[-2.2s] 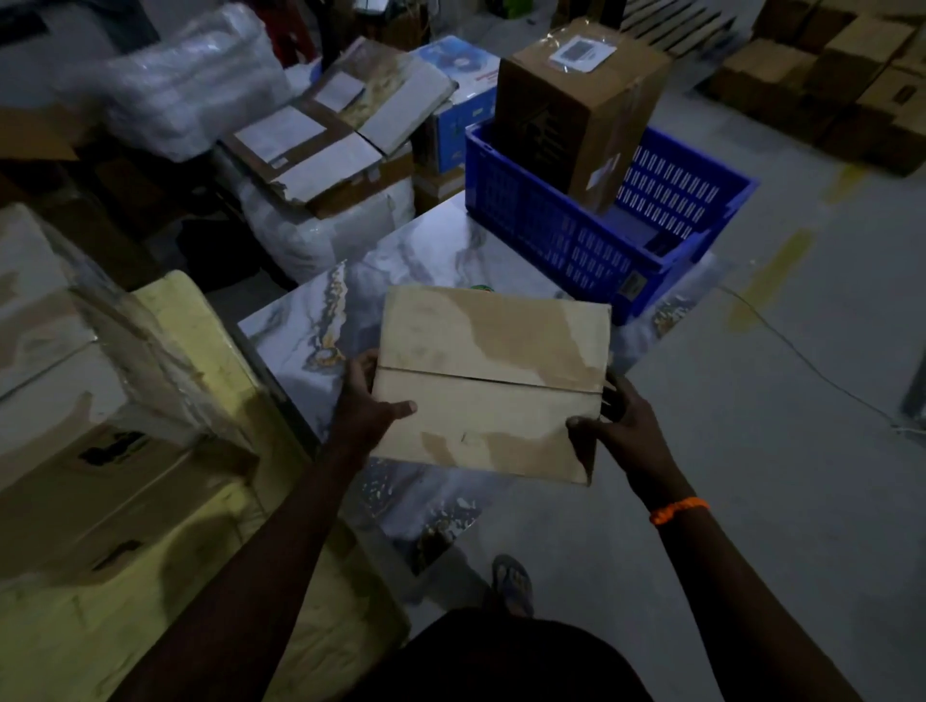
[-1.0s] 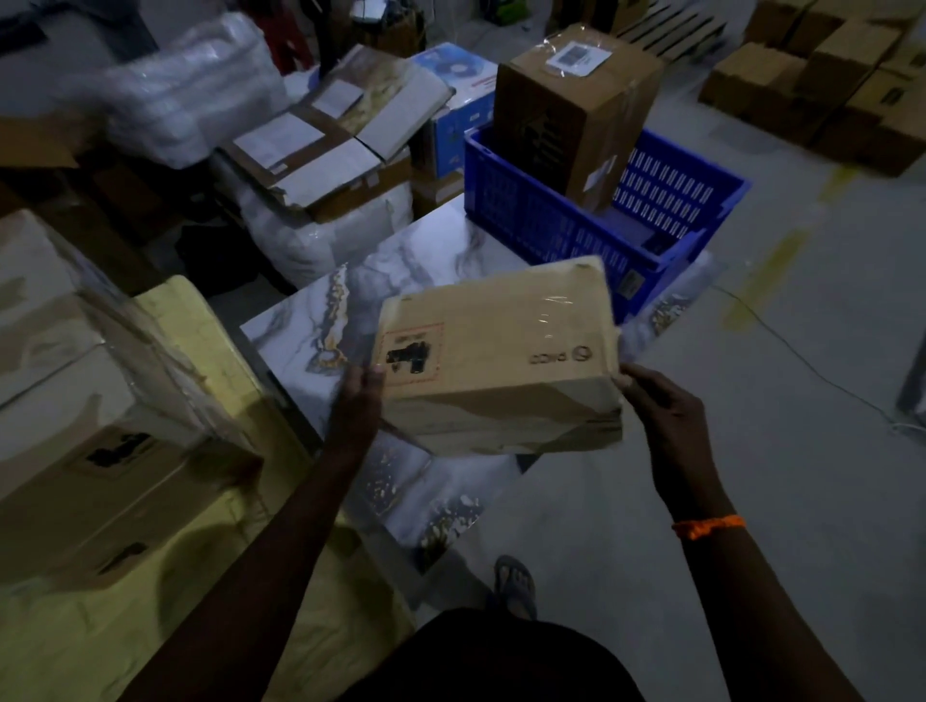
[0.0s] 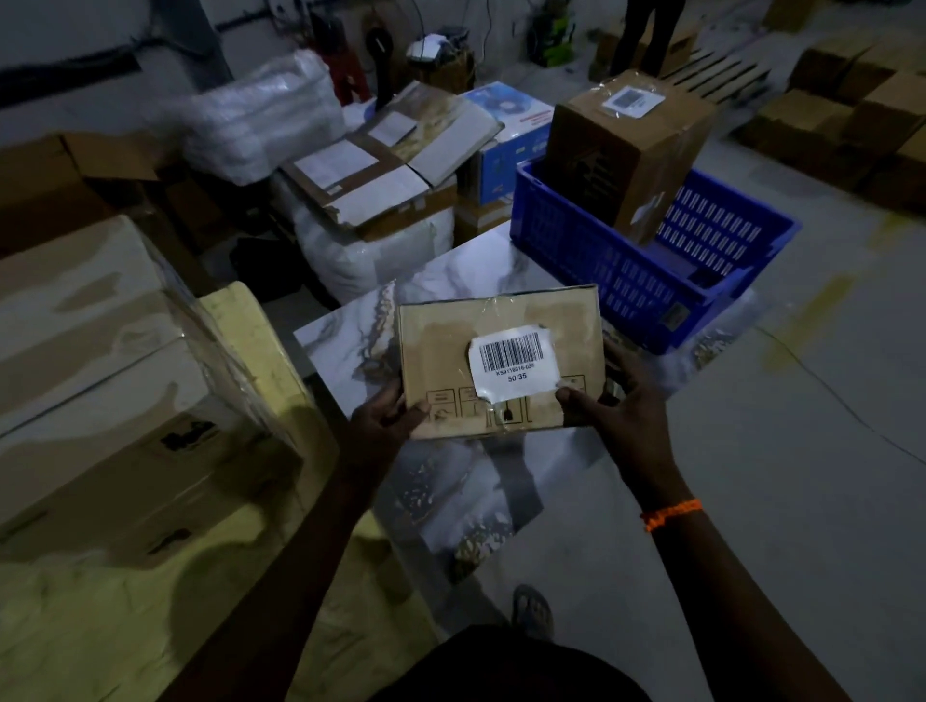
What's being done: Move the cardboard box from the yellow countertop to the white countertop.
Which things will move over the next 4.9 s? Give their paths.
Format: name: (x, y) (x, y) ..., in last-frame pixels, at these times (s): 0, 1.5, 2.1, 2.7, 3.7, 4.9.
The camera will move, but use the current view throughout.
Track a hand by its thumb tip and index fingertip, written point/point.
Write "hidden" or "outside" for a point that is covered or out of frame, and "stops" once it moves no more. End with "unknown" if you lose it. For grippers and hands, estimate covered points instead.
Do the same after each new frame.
tan cardboard box with barcode label: (501, 362) (511, 408) (528, 413) (494, 434) (523, 443) (527, 387)
left hand: (425, 407)/(420, 380) (437, 407)/(421, 370) (401, 378)/(431, 394) (380, 408)/(407, 451) (403, 478)/(418, 475) (419, 430)/(423, 424)
right hand: (561, 394)/(595, 340) (568, 388)/(566, 366) (644, 413)/(621, 410) (613, 458)/(595, 441) (623, 447)/(597, 438) (598, 464)/(604, 424)

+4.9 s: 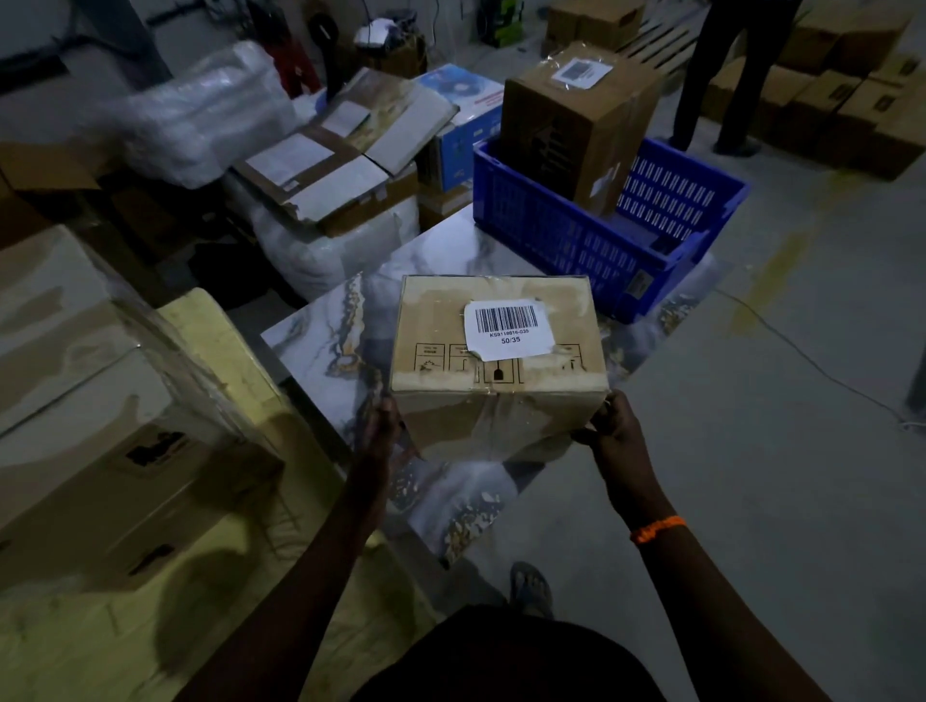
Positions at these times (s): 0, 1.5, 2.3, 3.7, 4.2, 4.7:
tan cardboard box with barcode label: (499, 365) (806, 107) (754, 80) (665, 171) stops
left hand: (395, 418)/(400, 412) (734, 98)/(685, 123) (760, 49)/(683, 85) (622, 299)/(603, 304) (425, 430)/(389, 417) (152, 463)/(131, 465)
right hand: (575, 433)/(577, 394) outside/(922, 70) (873, 28)/(832, 36) (704, 242)/(698, 238) (478, 386)/(463, 346) (245, 397)/(272, 364)

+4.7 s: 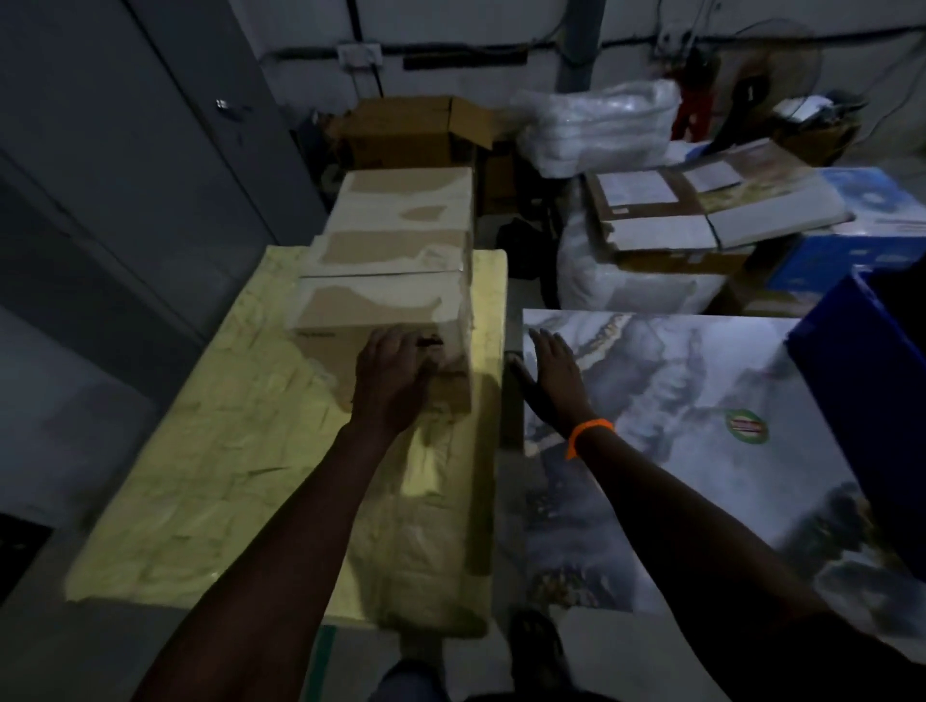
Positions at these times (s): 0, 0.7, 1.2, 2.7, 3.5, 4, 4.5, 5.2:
tan taped PICO cardboard box: (383, 307) (375, 334) (495, 417) (655, 473) (692, 486) (702, 468) (696, 488) (703, 467)
left hand: (435, 352)/(418, 343) (290, 335)/(286, 345) (398, 396)/(394, 386) (606, 413)/(613, 407) (563, 377)/(583, 420) (585, 389)/(595, 408) (600, 385)/(607, 395) (594, 421)/(592, 414)
right hand: (507, 352)/(532, 341) (419, 353)/(423, 378) (539, 475)/(554, 503) (761, 468)/(762, 486) (866, 591)/(829, 570) (898, 569)/(855, 548) (880, 565)/(850, 559) (896, 540)/(874, 520)

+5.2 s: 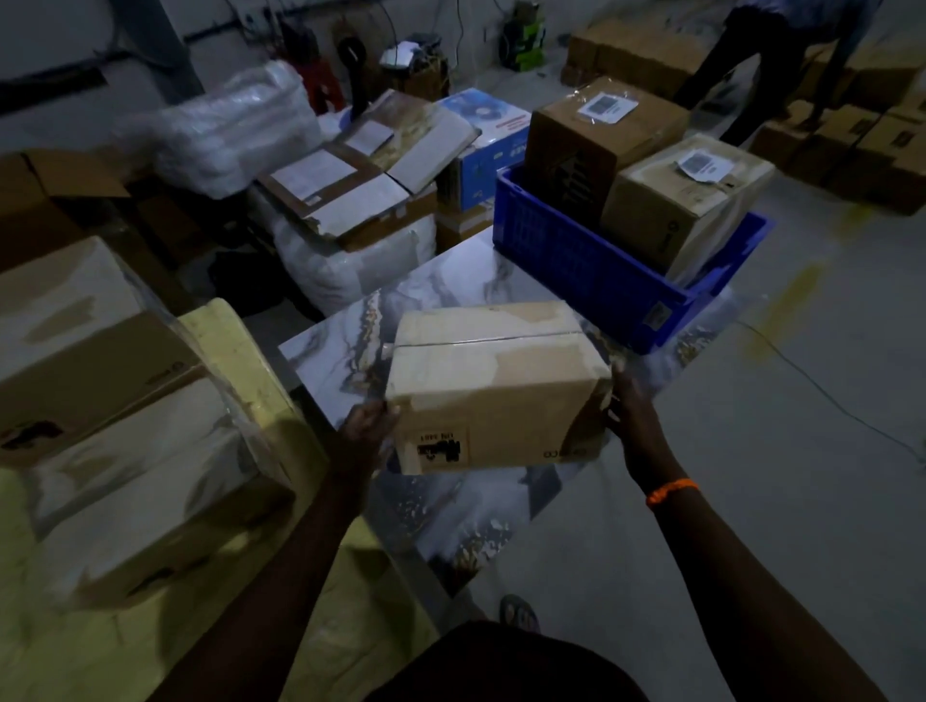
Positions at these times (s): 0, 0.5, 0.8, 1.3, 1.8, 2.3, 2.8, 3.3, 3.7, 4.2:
tan taped PICO cardboard box: (496, 386) (493, 424) (494, 425) (490, 423) (493, 388) (502, 394) (506, 407) (503, 406) (505, 378) (507, 407)
left hand: (396, 416)/(392, 410) (393, 461)/(390, 460) (403, 445)/(384, 413) (412, 411)/(398, 409) (406, 415)/(387, 385) (385, 440)/(385, 429) (391, 409)/(395, 416) (408, 385)/(410, 369) (413, 388)/(397, 345) (395, 454)/(397, 446)
right hand: (615, 355)/(600, 350) (605, 443)/(595, 461) (601, 435)/(600, 446) (556, 393)/(563, 381) (556, 374)/(579, 339) (602, 436)/(603, 418) (630, 426)/(614, 418) (598, 370)/(595, 365) (590, 344)/(591, 334) (626, 433)/(613, 429)

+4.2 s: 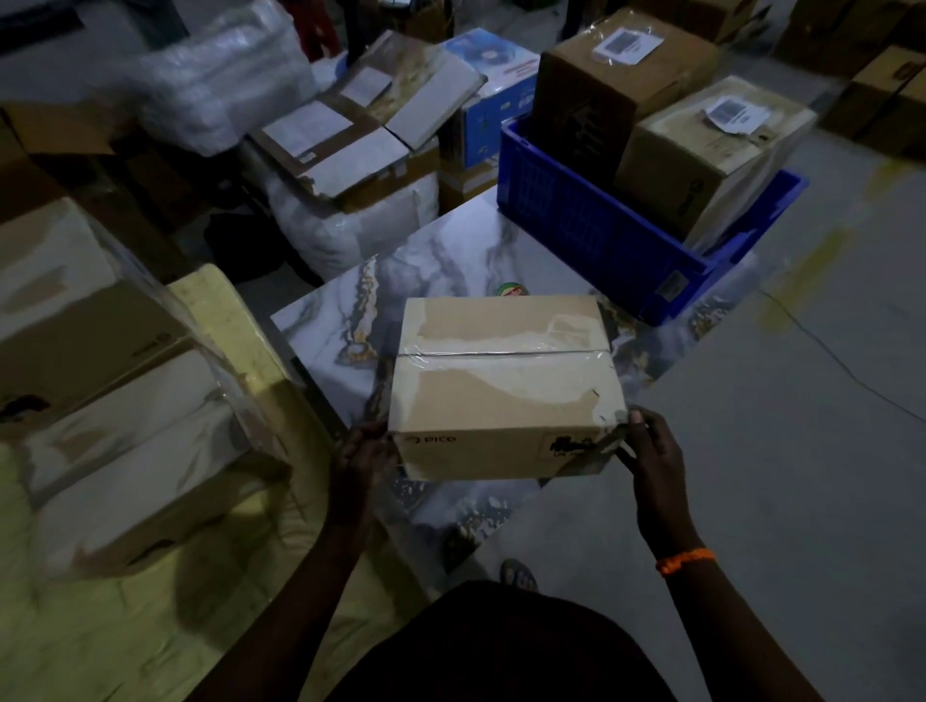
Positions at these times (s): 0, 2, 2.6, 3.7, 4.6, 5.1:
tan taped PICO cardboard box: (506, 386) (465, 375) (491, 360) (459, 410) (421, 383) (466, 360)
left hand: (388, 434)/(390, 426) (399, 455)/(402, 438) (460, 385)/(439, 351) (399, 453)/(376, 426) (354, 365)/(287, 311) (441, 401)/(411, 369)
right hand: (634, 416)/(620, 410) (541, 378)/(540, 377) (588, 345)/(560, 336) (538, 408)/(546, 413) (449, 447)/(422, 391) (536, 370)/(505, 344)

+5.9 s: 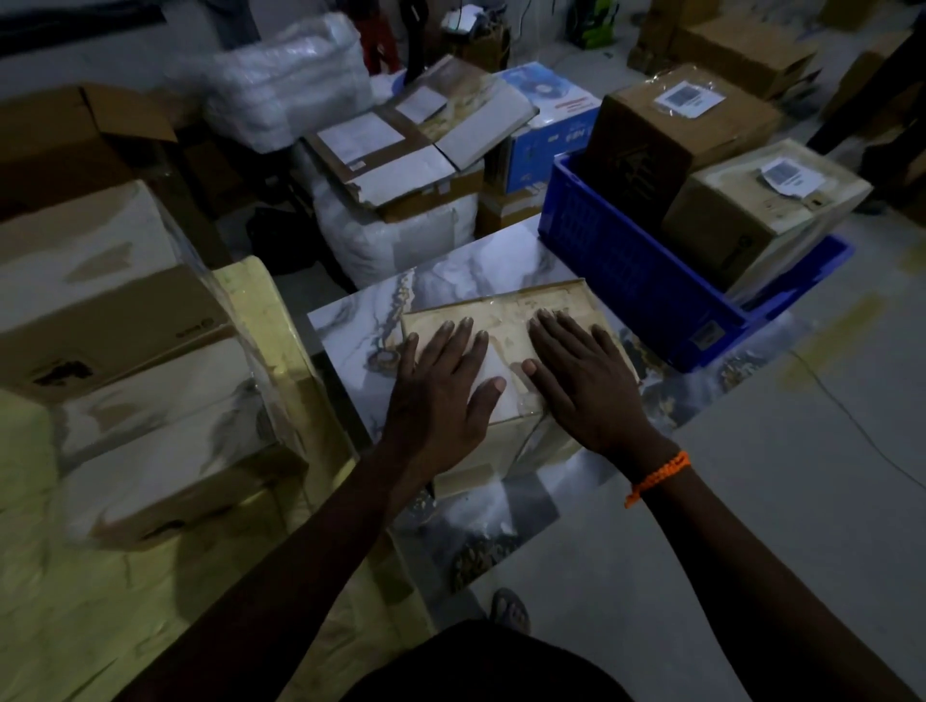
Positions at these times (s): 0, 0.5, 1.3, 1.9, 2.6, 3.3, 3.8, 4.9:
tan taped PICO cardboard box: (509, 382) (516, 376) (509, 364) (522, 314) (509, 407) (500, 433) (506, 431) (508, 430)
left hand: (493, 377)/(477, 336) (475, 422)/(475, 376) (471, 379)/(474, 338) (474, 383)/(499, 355) (474, 476)/(466, 449) (494, 394)/(470, 356) (487, 392)/(470, 350) (489, 508)/(479, 455)
right hand: (534, 359)/(534, 321) (568, 407)/(569, 365) (578, 341)/(578, 310) (601, 369)/(628, 297) (604, 476)/(587, 446) (512, 387)/(528, 351) (515, 382)/(526, 349) (545, 484)/(549, 451)

